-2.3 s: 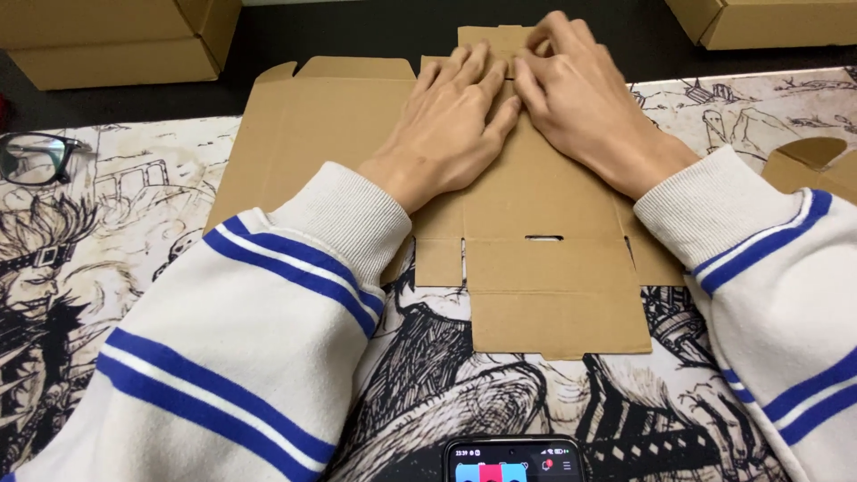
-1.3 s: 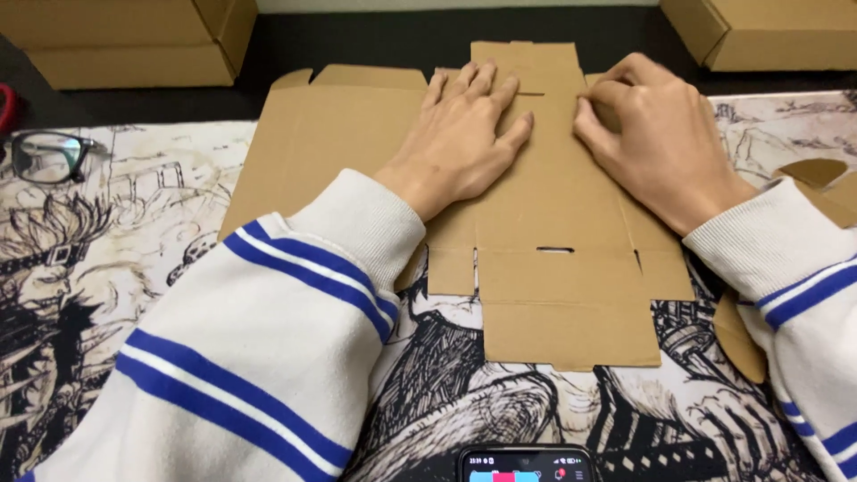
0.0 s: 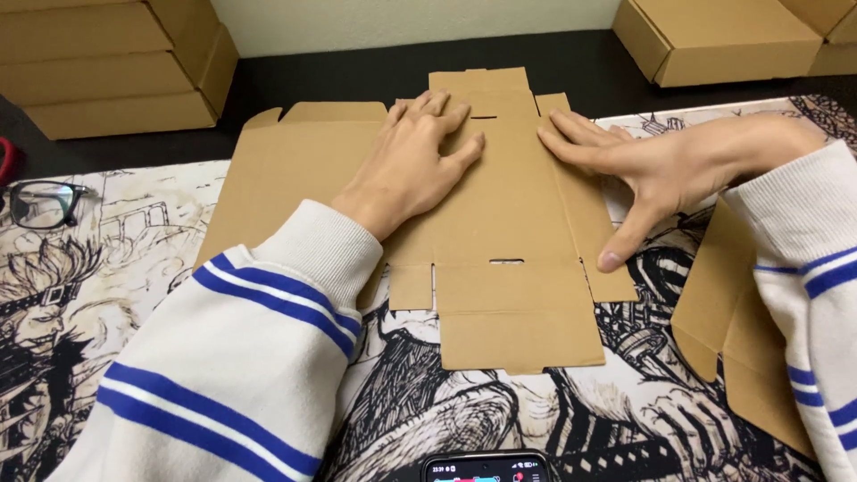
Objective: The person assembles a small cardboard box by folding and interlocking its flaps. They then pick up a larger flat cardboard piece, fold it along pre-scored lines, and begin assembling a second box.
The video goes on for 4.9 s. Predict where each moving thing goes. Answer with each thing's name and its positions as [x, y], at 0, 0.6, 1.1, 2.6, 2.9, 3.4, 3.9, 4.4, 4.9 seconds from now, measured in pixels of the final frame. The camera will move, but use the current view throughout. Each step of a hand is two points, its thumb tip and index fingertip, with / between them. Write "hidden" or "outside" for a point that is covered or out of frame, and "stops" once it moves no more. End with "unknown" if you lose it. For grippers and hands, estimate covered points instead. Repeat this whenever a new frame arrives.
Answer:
flat brown cardboard box blank: [431, 214] [434, 212] [436, 213] [441, 192] [441, 190] [467, 197] [487, 211] [482, 209] [483, 205]
left hand: [480, 137]/[469, 121] [478, 134]/[465, 120] [477, 134]/[465, 103] [495, 244]/[490, 127] [493, 245]/[486, 123] [520, 258]/[512, 135] [538, 279]/[523, 153] [483, 155]/[469, 146] [477, 148]/[457, 154]
right hand: [612, 265]/[543, 130] [589, 244]/[535, 120] [539, 255]/[532, 130] [492, 285]/[496, 139] [478, 283]/[493, 140] [520, 108]/[534, 119] [522, 108]/[529, 98] [498, 89]/[521, 83] [492, 93]/[479, 94]

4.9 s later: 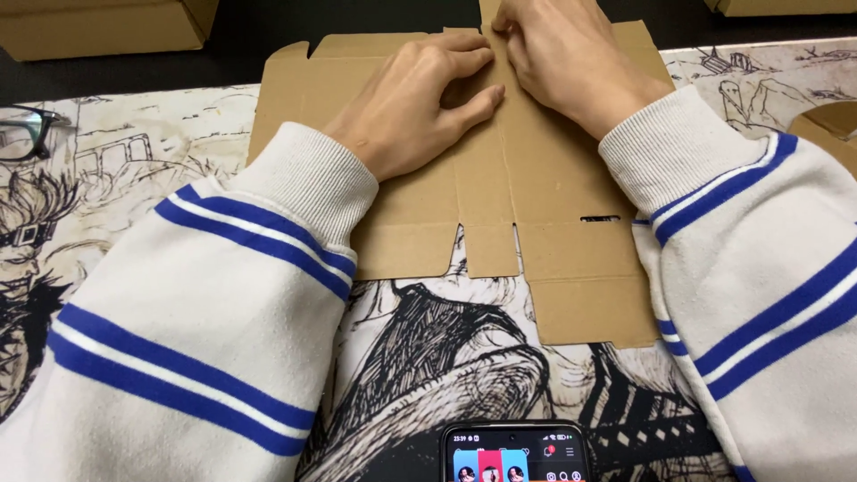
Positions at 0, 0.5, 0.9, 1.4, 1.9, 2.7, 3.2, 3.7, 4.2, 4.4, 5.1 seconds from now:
flat brown cardboard box blank: [501, 158] [501, 158] [518, 147] [544, 141] [550, 143] [551, 141] [551, 143] [548, 143] [545, 146] stops
left hand: [502, 88]/[477, 96] [464, 73]/[445, 100] [422, 62]/[422, 68] [407, 66]/[419, 56] [367, 45]/outside [342, 59]/outside [334, 61]/[383, 5] outside outside outside/[398, 12] outside/[402, 21]
right hand: [517, 28]/[502, 30] [494, 64]/[482, 80] [529, 52]/[522, 70] [524, 61]/[522, 72] [422, 67]/[456, 96] [347, 175]/[355, 106] [317, 216]/[340, 100] [317, 172]/[331, 126] [331, 116]/[340, 91] [343, 146]/[349, 81] [349, 221]/[364, 95]

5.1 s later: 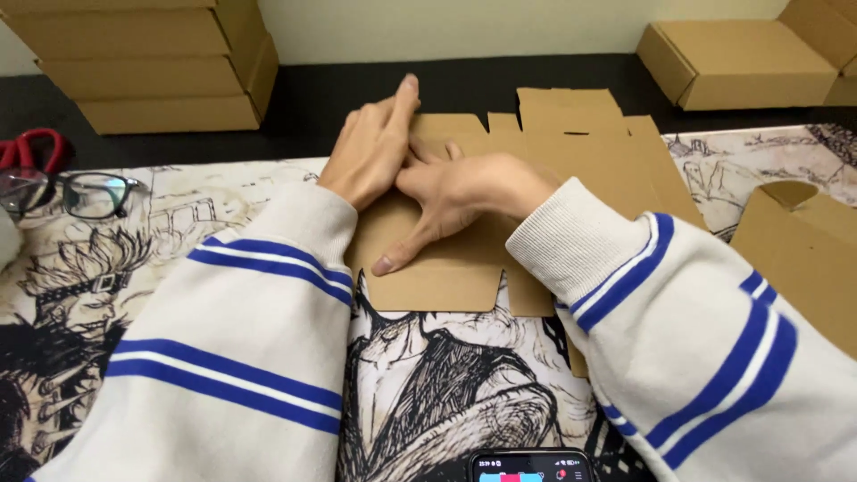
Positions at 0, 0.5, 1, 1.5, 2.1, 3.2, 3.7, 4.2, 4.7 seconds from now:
flat brown cardboard box blank: [538, 212] [539, 212] [511, 221] [478, 211] [456, 200] stops
left hand: [413, 77]/[420, 107] [449, 137]/[458, 121] [477, 133]/[435, 158] [474, 148]/[458, 113] [489, 209]/[462, 113] [504, 261]/[476, 134] [508, 263]/[475, 134] [512, 262]/[476, 133] [516, 260]/[481, 135]
right hand: [375, 272]/[387, 164] [477, 272]/[467, 153] [488, 277]/[479, 159] [531, 264]/[495, 164] [622, 247]/[570, 139] [586, 271]/[522, 161] [547, 301]/[519, 165] [485, 303]/[499, 174] [523, 158]/[526, 116]

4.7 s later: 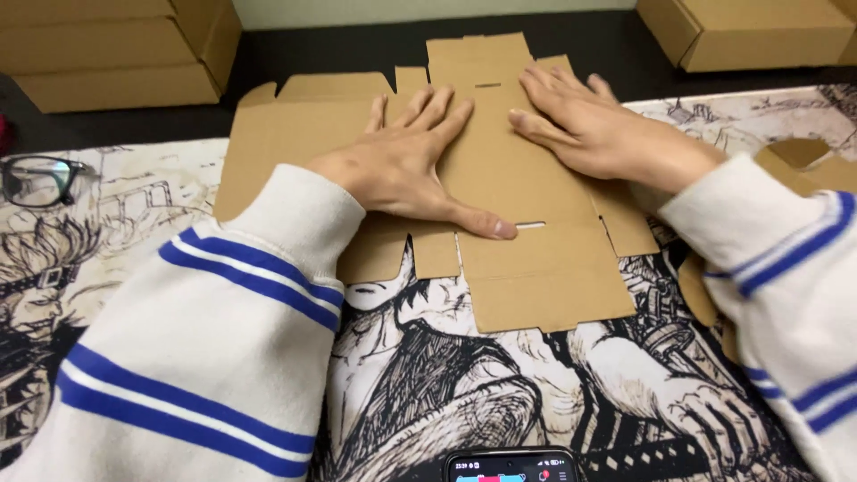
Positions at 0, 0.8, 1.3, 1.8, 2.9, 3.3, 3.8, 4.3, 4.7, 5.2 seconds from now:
flat brown cardboard box blank: [445, 174] [441, 171] [441, 122] outside [456, 40] [449, 49] [464, 39] [463, 30] [463, 25] [447, 32]
left hand: [507, 234]/[470, 98] [496, 196]/[465, 89] [444, 49]/outside unknown
right hand: [515, 123]/[520, 77] [607, 100]/[576, 70] [614, 108]/[585, 57] outside [618, 85]/[610, 104] [620, 76]/[613, 95] [607, 92]/[592, 97] [602, 98]/[618, 119] [601, 102]/[619, 131] [611, 93]/[593, 106]

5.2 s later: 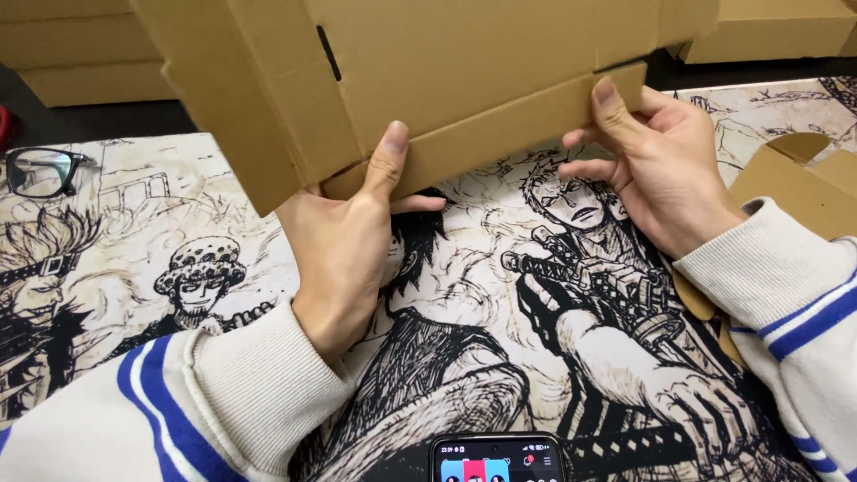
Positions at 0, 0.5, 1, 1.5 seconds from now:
flat brown cardboard box blank: [435, 29] [441, 53] [441, 59] [452, 48]
left hand: [408, 131]/[410, 154] [443, 160]/[469, 152] [442, 158]/[459, 143] [450, 160]/[469, 146]
right hand: [599, 89]/[583, 102] [636, 61]/[613, 62] [640, 59]/[618, 49] [632, 60]/[616, 52]

